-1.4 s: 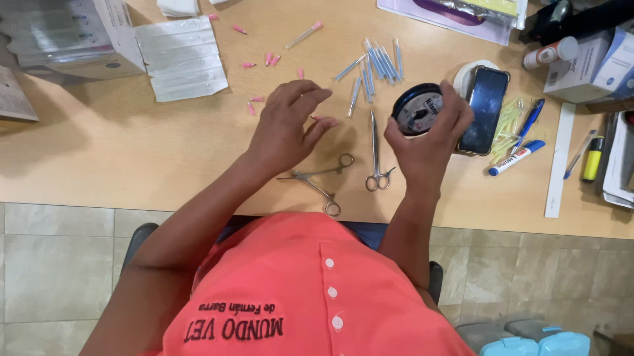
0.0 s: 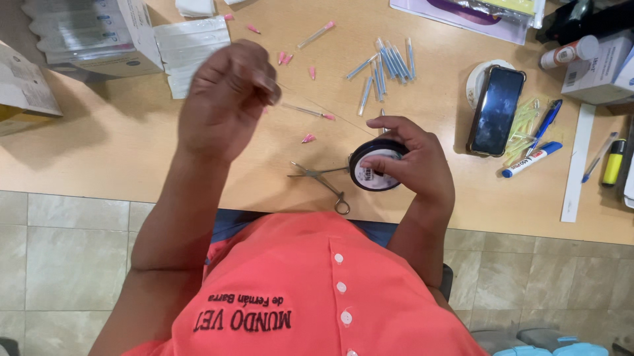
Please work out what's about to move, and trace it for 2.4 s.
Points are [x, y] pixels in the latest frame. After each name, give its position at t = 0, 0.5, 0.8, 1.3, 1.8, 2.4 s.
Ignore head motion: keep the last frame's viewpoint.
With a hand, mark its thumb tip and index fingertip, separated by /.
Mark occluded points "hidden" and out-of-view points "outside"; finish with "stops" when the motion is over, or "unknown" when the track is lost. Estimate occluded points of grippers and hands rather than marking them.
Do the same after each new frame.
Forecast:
black spool of nylon line: [378, 165] [384, 165] [373, 167] [369, 173] [376, 170] [387, 176]
left hand: [248, 62]/[259, 82] [230, 62]/[212, 73] [361, 142]/[366, 135] [343, 129]/[333, 143] [255, 64]/[253, 70] [268, 115]/[232, 57]
right hand: [362, 165]/[371, 127] [374, 139]/[371, 139] [362, 141]/[358, 142] [353, 156]/[355, 147] [363, 159]/[368, 137] [378, 147]/[381, 154]

